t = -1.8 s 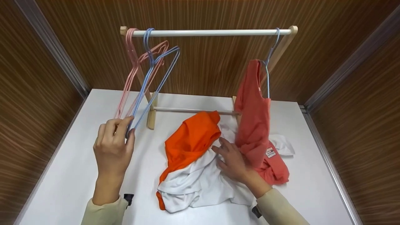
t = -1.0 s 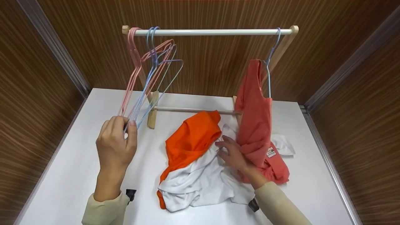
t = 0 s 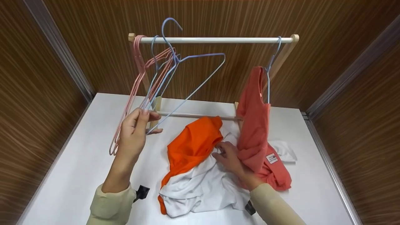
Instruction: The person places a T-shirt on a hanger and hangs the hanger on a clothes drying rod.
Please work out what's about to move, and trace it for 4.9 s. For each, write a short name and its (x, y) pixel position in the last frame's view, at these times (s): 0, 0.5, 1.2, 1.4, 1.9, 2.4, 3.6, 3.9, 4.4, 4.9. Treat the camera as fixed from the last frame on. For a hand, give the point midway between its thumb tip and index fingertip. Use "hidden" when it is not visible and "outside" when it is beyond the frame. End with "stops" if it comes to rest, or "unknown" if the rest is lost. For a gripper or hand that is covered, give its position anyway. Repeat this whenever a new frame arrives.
light blue hanger: (181, 76) (184, 89) (199, 118) (198, 120) (195, 122) (195, 126) stops
left hand: (156, 113) (157, 136) (168, 164) (169, 164) (167, 167) (167, 169) (167, 170) (168, 170) (167, 172) (165, 173)
right hand: (218, 148) (220, 141) (220, 150) (210, 157) (202, 160) (203, 158) (213, 149) (213, 159) (213, 155) (216, 142)

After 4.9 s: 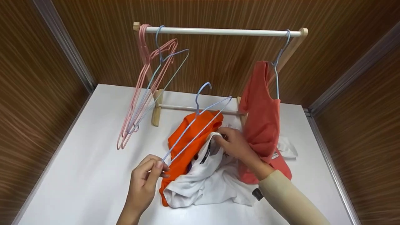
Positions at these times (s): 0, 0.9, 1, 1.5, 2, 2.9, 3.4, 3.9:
light blue hanger: (198, 121) (186, 122) (184, 124) (186, 130) (188, 133) (197, 127) (201, 123) (201, 121)
white T-shirt with purple print: (209, 174) (213, 163) (213, 162) (214, 160) (215, 159) (216, 159) (214, 155) (212, 150)
left hand: (168, 165) (150, 171) (148, 171) (143, 175) (143, 176) (160, 170) (168, 168) (171, 166)
right hand: (219, 136) (227, 109) (229, 107) (232, 106) (233, 106) (224, 109) (219, 108) (213, 110)

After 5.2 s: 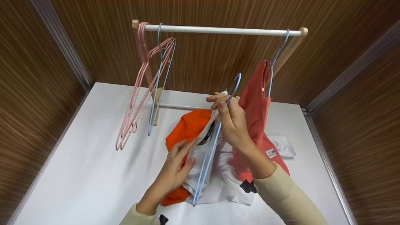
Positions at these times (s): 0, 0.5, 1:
light blue hanger: (217, 126) (228, 122) (228, 124)
white T-shirt with purple print: (211, 160) (213, 159) (218, 157)
left hand: (199, 148) (196, 162) (199, 192)
right hand: (220, 105) (232, 94) (237, 88)

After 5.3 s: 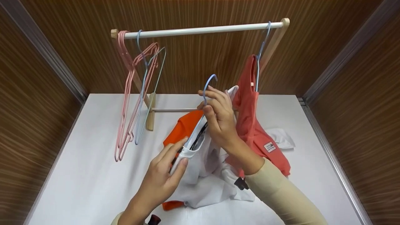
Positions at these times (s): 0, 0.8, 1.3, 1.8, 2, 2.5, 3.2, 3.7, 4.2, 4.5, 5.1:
light blue hanger: (204, 120) (201, 122) (200, 122) (199, 122) (199, 120) (200, 118) (211, 99) (223, 77) (229, 66) (231, 63) (234, 67)
white T-shirt with purple print: (205, 161) (203, 161) (206, 161) (206, 161) (205, 161) (206, 161) (212, 156) (218, 147) (219, 143) stops
left hand: (191, 147) (195, 150) (197, 152) (194, 154) (194, 151) (196, 145) (212, 136) (228, 109) (235, 91) (238, 87) (240, 88)
right hand: (205, 107) (202, 108) (211, 100) (215, 95) (211, 95) (206, 105) (217, 85) (233, 54) (237, 45) (235, 48) (242, 48)

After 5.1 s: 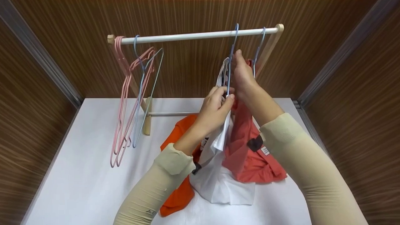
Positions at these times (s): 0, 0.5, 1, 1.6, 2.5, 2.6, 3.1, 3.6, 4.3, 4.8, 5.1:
white T-shirt with purple print: (218, 147) (219, 147) (216, 148) (213, 134) stops
light blue hanger: (146, 85) (146, 85) (146, 85) (146, 85) (146, 85) (146, 85) (147, 85) (147, 82) (147, 76) (151, 92) (158, 113)
orange T-shirt: (180, 137) (180, 137) (180, 137) (180, 137) (180, 137) (180, 137) (180, 137) (180, 137) (180, 137) (180, 137) (176, 162)
left hand: (236, 93) (237, 94) (232, 94) (165, 111) (145, 121) (145, 120) (150, 119) (160, 111) (156, 115) (153, 138) (159, 158)
right hand: (238, 52) (239, 53) (243, 52) (223, 78) (179, 163) (182, 161) (191, 154) (195, 154) (194, 158) (194, 158) (190, 160)

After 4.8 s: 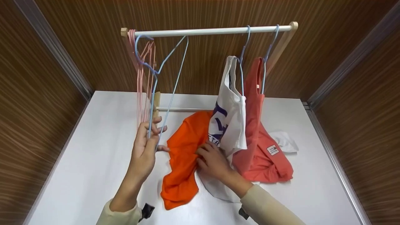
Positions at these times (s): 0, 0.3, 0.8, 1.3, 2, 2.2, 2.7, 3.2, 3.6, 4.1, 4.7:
light blue hanger: (161, 86) (167, 107) (169, 114) (170, 115) (172, 116) (173, 116) (174, 119) (184, 127) (178, 136) (158, 146) (152, 151)
left hand: (161, 132) (166, 151) (167, 158) (167, 158) (167, 159) (168, 159) (168, 161) (167, 160) (151, 169) (124, 176) (115, 181)
right hand: (199, 154) (196, 156) (181, 186) (194, 151) (204, 154) (206, 152) (203, 152) (200, 136) (203, 126) (205, 122) (207, 119)

